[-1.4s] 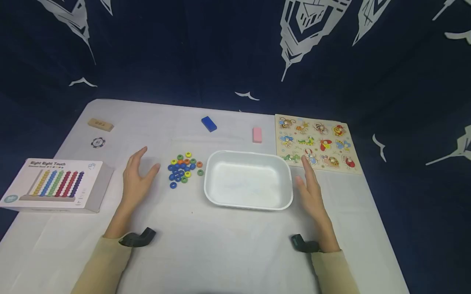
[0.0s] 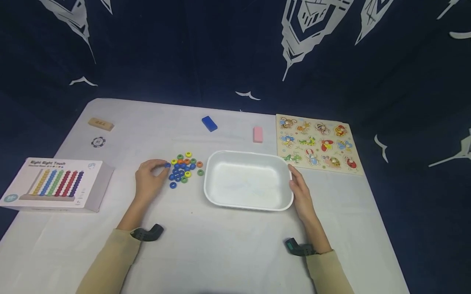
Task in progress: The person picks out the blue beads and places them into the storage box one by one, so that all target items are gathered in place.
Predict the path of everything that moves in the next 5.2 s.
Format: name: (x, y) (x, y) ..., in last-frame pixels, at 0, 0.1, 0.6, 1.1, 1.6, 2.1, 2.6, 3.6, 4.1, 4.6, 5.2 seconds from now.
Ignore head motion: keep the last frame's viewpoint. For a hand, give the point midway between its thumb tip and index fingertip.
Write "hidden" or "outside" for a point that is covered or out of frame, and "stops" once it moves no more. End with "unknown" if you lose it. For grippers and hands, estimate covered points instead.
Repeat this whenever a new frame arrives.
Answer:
blue bead: (168, 165) (167, 161) (251, 164) (276, 184) stops
blue bead: (171, 177) (171, 177) (171, 177) (171, 177) (171, 177) (171, 177) (171, 177) (180, 160) (265, 169) (270, 181) (273, 183)
left hand: (173, 165) (173, 162) (255, 165) (281, 184) (282, 180) (194, 165) (174, 171) (188, 161) (270, 170) (275, 181) (272, 179)

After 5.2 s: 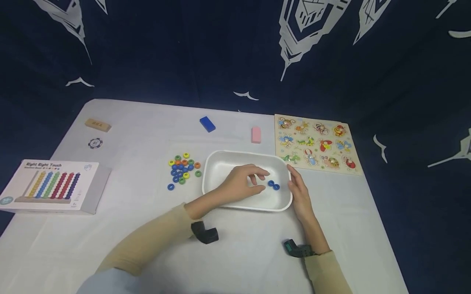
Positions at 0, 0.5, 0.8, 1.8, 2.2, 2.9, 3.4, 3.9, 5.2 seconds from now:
blue bead: (171, 187) (171, 187) (171, 187) (180, 175) (248, 172) (267, 183) stops
blue bead: (176, 180) (176, 180) (176, 180) (176, 180) (176, 180) (176, 180) (176, 180) (176, 180) (258, 174)
left hand: (270, 180) (182, 174) (167, 175) (189, 176) (255, 173) (272, 183) (240, 176) (177, 172) (263, 175)

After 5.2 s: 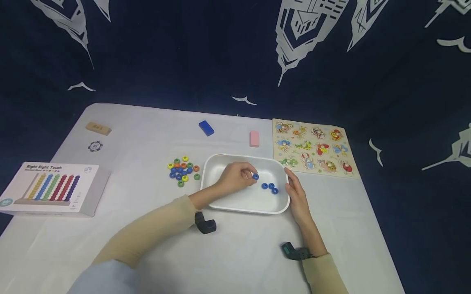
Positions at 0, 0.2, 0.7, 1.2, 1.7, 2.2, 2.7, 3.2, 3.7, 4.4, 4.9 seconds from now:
blue bead: (255, 176) (259, 181) (261, 185) stops
blue bead: (172, 176) (172, 176) (172, 176) (172, 176) (172, 176) (172, 175) (215, 165) (254, 186) (259, 187) stops
left hand: (260, 177) (265, 183) (268, 184) (203, 172) (174, 174) (177, 176) (221, 168) (259, 187) (262, 185) (176, 170) (179, 170)

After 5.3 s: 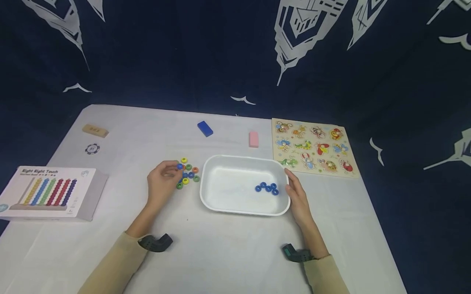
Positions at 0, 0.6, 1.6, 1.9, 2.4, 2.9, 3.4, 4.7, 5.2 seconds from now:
blue bead: (180, 166) (253, 175) (259, 181) stops
blue bead: (178, 179) (178, 179) (178, 179) (178, 179) (179, 179) (183, 168) (249, 176) (255, 187) (255, 187)
left hand: (188, 168) (258, 176) (204, 173) (174, 173) (181, 178) (190, 170) (254, 177) (182, 171) (186, 173)

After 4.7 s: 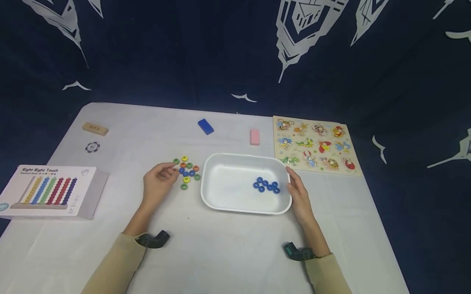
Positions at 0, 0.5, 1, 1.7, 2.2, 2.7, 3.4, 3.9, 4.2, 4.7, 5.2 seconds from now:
blue bead: (182, 171) (182, 170) (192, 162) (256, 177) stops
blue bead: (185, 174) (185, 174) (185, 174) (185, 174) (185, 174) (185, 174) (186, 172) (200, 161) (241, 168) (252, 182) (251, 187)
left hand: (183, 169) (186, 171) (198, 164) (261, 179) (248, 177) (186, 170) (191, 171) (206, 162) (246, 169) (257, 181) (220, 169)

